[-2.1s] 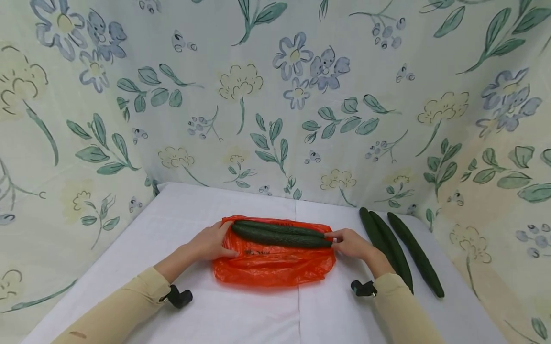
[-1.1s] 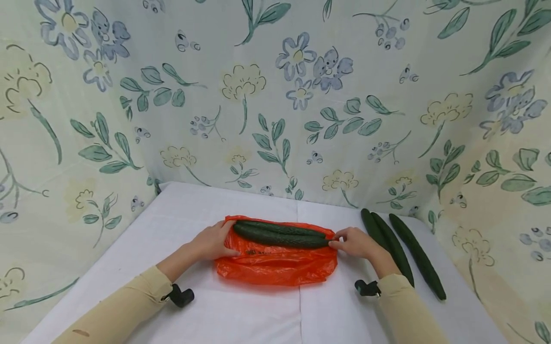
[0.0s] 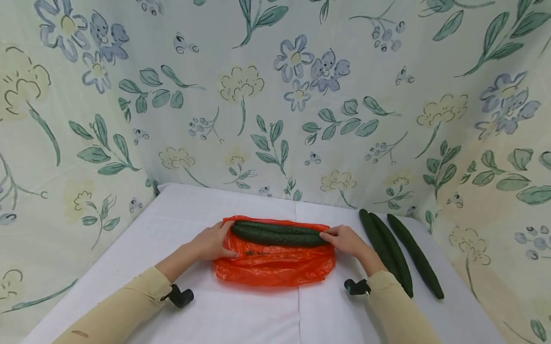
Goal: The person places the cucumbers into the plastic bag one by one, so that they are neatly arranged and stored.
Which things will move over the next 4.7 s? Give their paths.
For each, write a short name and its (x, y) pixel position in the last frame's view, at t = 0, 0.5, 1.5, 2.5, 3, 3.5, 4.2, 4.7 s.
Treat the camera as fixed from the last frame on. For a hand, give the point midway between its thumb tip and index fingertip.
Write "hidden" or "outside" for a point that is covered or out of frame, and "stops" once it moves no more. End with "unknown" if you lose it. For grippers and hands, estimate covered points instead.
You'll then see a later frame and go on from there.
right hand: (326, 236) (319, 233) (309, 233) (309, 230) (310, 228) (306, 227) (304, 239) (304, 238)

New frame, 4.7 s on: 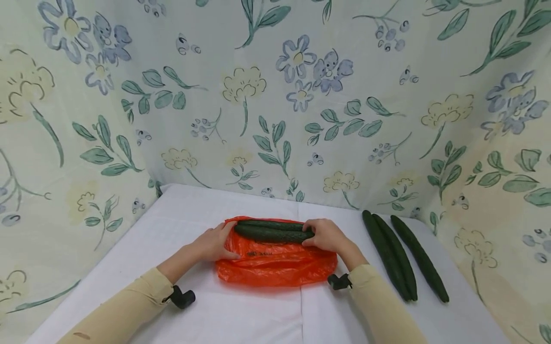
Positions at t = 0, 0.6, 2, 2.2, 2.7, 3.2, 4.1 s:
right hand: (307, 239) (310, 243) (322, 254) (330, 251) (360, 247) (380, 243) (392, 250)

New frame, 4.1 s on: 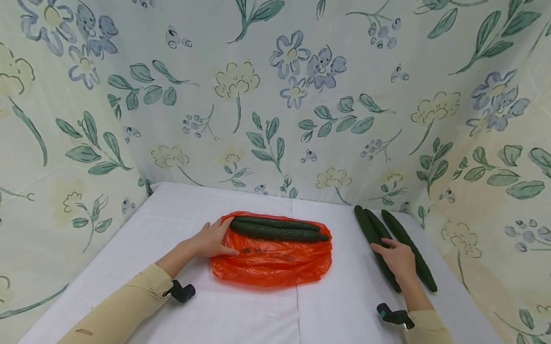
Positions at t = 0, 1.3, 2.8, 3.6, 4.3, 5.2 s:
long dark green cucumber: (376, 246) (367, 246) (364, 244) (344, 237) (323, 232) (289, 234)
right hand: (384, 244) (375, 245) (370, 244) (348, 237) (328, 235) (301, 237)

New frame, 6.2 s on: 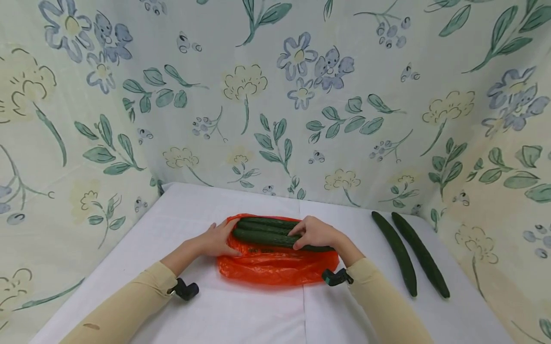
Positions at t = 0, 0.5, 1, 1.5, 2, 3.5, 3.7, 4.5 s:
right hand: (293, 244) (293, 245) (293, 247) (310, 241) (334, 243) (337, 252) (337, 254) (342, 251)

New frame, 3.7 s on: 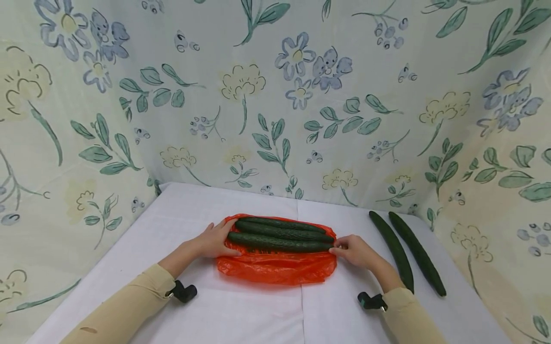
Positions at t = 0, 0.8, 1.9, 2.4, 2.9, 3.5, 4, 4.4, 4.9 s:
right hand: (335, 253) (340, 250) (392, 241) (406, 246) (409, 253) (409, 258) stops

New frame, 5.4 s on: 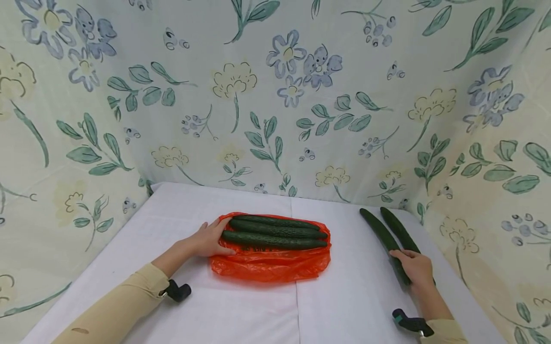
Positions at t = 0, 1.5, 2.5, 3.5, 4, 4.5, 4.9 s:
curved dark green cucumber: (390, 245) (353, 226) (317, 219) (289, 221) (284, 219) stops
right hand: (403, 253) (363, 231) (329, 226) (305, 227) (300, 223) stops

